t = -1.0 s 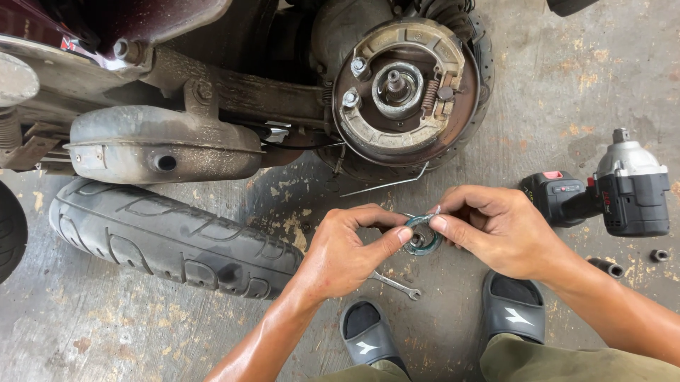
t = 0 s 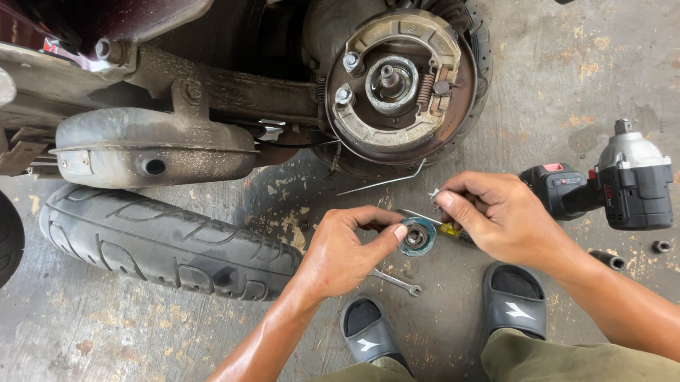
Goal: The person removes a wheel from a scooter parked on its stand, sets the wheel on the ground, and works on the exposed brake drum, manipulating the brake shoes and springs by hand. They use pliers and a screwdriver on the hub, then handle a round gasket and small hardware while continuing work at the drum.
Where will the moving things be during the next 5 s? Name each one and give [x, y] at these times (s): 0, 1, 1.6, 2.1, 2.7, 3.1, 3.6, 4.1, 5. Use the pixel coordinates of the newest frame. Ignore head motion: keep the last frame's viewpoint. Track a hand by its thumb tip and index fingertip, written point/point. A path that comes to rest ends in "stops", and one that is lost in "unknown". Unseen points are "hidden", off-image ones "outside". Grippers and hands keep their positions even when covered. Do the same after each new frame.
round blue gasket ring: [416, 236] [417, 237] [419, 235] [421, 226] [419, 217] [428, 211] [426, 218] [423, 210] [417, 210]
left hand: [399, 234]/[401, 224] [396, 243]/[406, 228] [397, 218]/[399, 229] [395, 212]/[401, 214] [392, 220]/[386, 217] [375, 224]/[368, 224] [376, 228]/[378, 223] [379, 225]/[390, 210] [399, 227]/[403, 189]
right hand: [445, 203]/[441, 205] [439, 232]/[435, 233] [441, 230]/[434, 229] [445, 226]/[439, 221] [443, 219]/[440, 218] [451, 211]/[447, 210] [449, 215]/[444, 217] [444, 217]/[442, 216] [434, 227]/[437, 223]

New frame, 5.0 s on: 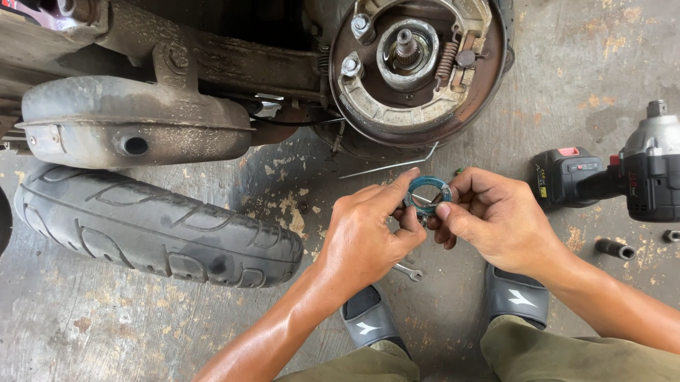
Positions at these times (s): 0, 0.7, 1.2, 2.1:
round blue gasket ring: [428, 196] [430, 201] [431, 206] [434, 209]
left hand: [409, 216]/[416, 174] [404, 209]/[413, 190] [380, 205]/[375, 208] [376, 217]/[377, 201]

